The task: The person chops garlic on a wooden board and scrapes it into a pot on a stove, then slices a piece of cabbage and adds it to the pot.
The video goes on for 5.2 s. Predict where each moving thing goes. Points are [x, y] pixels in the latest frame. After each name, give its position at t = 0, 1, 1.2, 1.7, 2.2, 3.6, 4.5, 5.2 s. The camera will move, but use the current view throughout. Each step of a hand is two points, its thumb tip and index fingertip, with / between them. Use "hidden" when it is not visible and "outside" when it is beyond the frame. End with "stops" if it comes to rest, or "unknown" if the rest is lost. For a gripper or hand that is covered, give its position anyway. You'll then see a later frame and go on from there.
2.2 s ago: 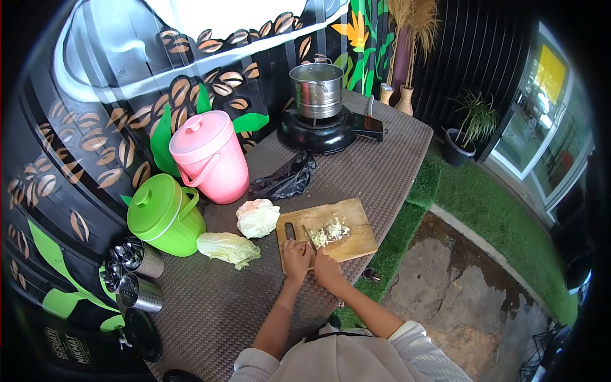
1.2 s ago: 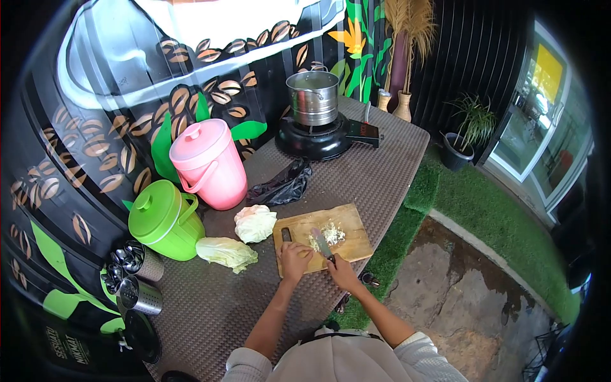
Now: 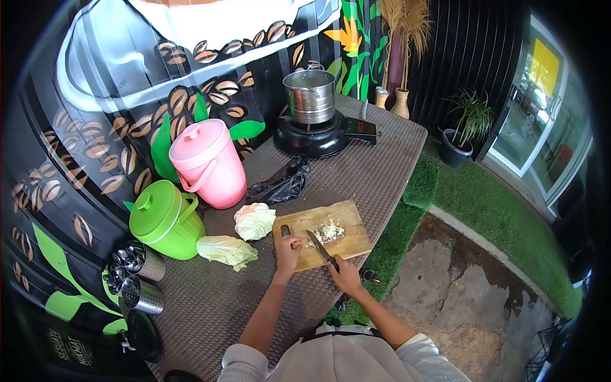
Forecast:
kitchen knife with black handle: [320, 247] [328, 242] [329, 242] [327, 244] [323, 239] [322, 238] [320, 236] [316, 234]
left hand: [301, 245]/[302, 240] [313, 244]/[315, 231] [317, 245]/[316, 234] [315, 250]/[312, 239] stops
right hand: [330, 263]/[335, 262] [337, 256]/[341, 256] [335, 259]/[341, 259] [335, 265]/[338, 261] [330, 261]/[334, 255] [328, 258]/[331, 253] stops

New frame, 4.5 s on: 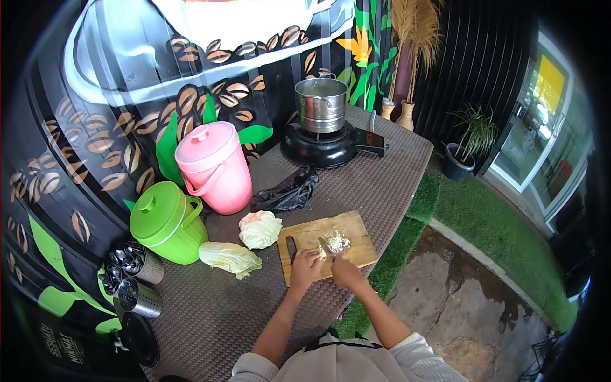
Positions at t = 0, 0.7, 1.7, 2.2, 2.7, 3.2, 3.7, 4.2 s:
left hand: [321, 258]/[320, 254] [319, 258]/[319, 254] [317, 257]/[318, 253] [318, 258]/[317, 252] [313, 257]/[310, 251] [310, 255]/[309, 253] [311, 255]/[311, 250] [311, 247]/[307, 241]
right hand: [337, 271]/[336, 261] [332, 271]/[335, 264] [333, 254]/[335, 251] [330, 269]/[333, 264] [329, 275]/[332, 266] [327, 279]/[332, 270] [326, 275]/[330, 267] [330, 266]/[334, 259]

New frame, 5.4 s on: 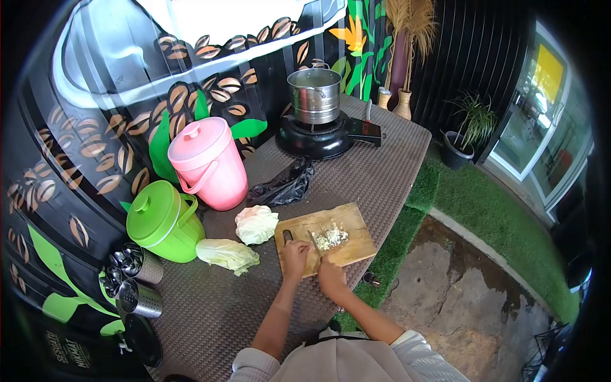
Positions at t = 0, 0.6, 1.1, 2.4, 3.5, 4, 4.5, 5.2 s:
right hand: [319, 267]/[326, 263] [323, 264]/[328, 260] [324, 263]/[329, 256] [324, 266]/[328, 263] [324, 254]/[331, 253] [336, 255]/[340, 253] [332, 259]/[335, 252] [327, 265]/[330, 258]

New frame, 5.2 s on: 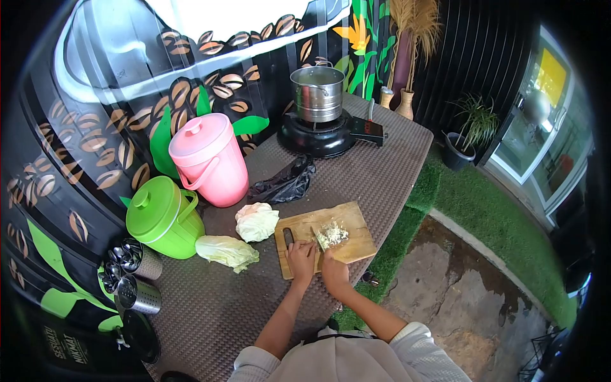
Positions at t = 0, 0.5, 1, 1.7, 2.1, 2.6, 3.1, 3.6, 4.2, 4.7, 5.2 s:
kitchen knife with black handle: [318, 241] [317, 236] [316, 237] [314, 238] [317, 239] [326, 235] [325, 236] [334, 238] [346, 235] [347, 233] [359, 228]
left hand: [314, 245]/[313, 243] [311, 247]/[312, 242] [309, 247]/[310, 245] [311, 248]/[310, 247] [311, 248]/[311, 245] [312, 247]/[312, 245] [311, 247]/[310, 245] [311, 245]/[312, 244] [309, 254]/[303, 244] [307, 251]/[274, 239] [308, 258]/[283, 247]
right hand: [327, 263]/[330, 257] [325, 259]/[329, 252] [321, 262]/[326, 253] [319, 261]/[325, 258] [328, 255]/[333, 251] [332, 255]/[337, 248] [330, 260]/[334, 254] [338, 254]/[346, 255] [351, 250]/[359, 250] [353, 246]/[359, 241] [362, 244]/[369, 241]

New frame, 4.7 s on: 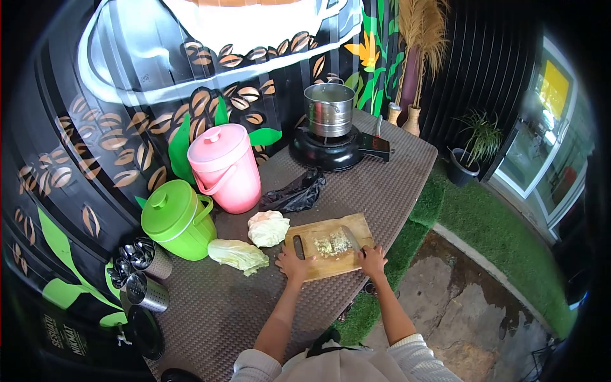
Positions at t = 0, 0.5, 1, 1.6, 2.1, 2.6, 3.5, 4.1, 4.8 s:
kitchen knife with black handle: [353, 242] [365, 237] [377, 201] [378, 99] [344, 69] [341, 83] [349, 83] [342, 89] [315, 75]
wooden cutting board: [330, 247] [330, 253] [339, 225] [347, 127] [313, 86] [307, 88] [309, 87] [310, 85] [317, 82]
left hand: [316, 257]/[284, 245] [316, 263]/[293, 252] [324, 236]/[311, 230] [334, 136]/[317, 136] [306, 87]/[296, 87] [292, 83]/[288, 87] [290, 82]/[290, 90] [301, 78]/[295, 86] [309, 71]/[304, 79]
right hand: [359, 254]/[364, 250] [367, 252]/[373, 249] [381, 214]/[386, 210] [390, 110]/[388, 109] [354, 80]/[357, 79] [354, 92]/[357, 88] [361, 88]/[365, 99] [346, 94]/[347, 92] [328, 89]/[327, 84]

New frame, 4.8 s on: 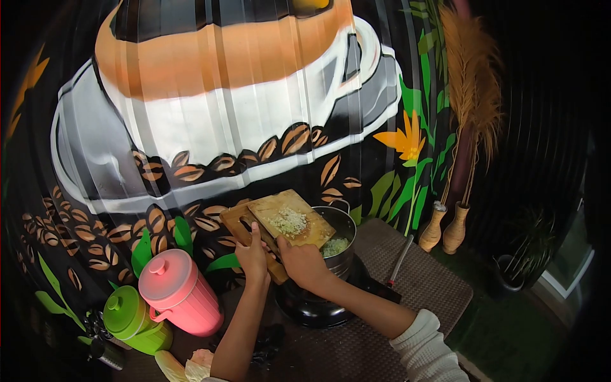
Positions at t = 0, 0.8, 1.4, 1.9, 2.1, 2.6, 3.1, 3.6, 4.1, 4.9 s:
kitchen knife with black handle: [267, 227] [282, 222] [304, 222] [286, 230] [296, 227] [314, 220] [312, 222] [302, 225] [288, 226] [300, 226]
wooden cutting board: [278, 232] [275, 231] [272, 229] [272, 228] [271, 231] [270, 236] [268, 239] [261, 235] stops
pile of chopped garlic: [289, 223] [292, 220] [318, 229] [333, 247] [333, 247] hidden hidden hidden hidden hidden
left hand: [256, 222]/[254, 229] [258, 223]/[255, 230] [264, 222]/[262, 226] [252, 220]/[259, 221] [250, 228]/[260, 231] [251, 230]/[261, 233] [253, 239]/[254, 235] [243, 239]/[244, 237] [236, 237]/[242, 246] [246, 230]/[251, 232]
right hand: [286, 253]/[286, 244] [291, 251]/[294, 243] [307, 250]/[311, 237] [306, 263]/[308, 253] [306, 254]/[307, 245] [322, 238]/[325, 233] [323, 238]/[326, 238] [317, 244]/[319, 242] [305, 246]/[309, 242] [305, 250]/[312, 248]

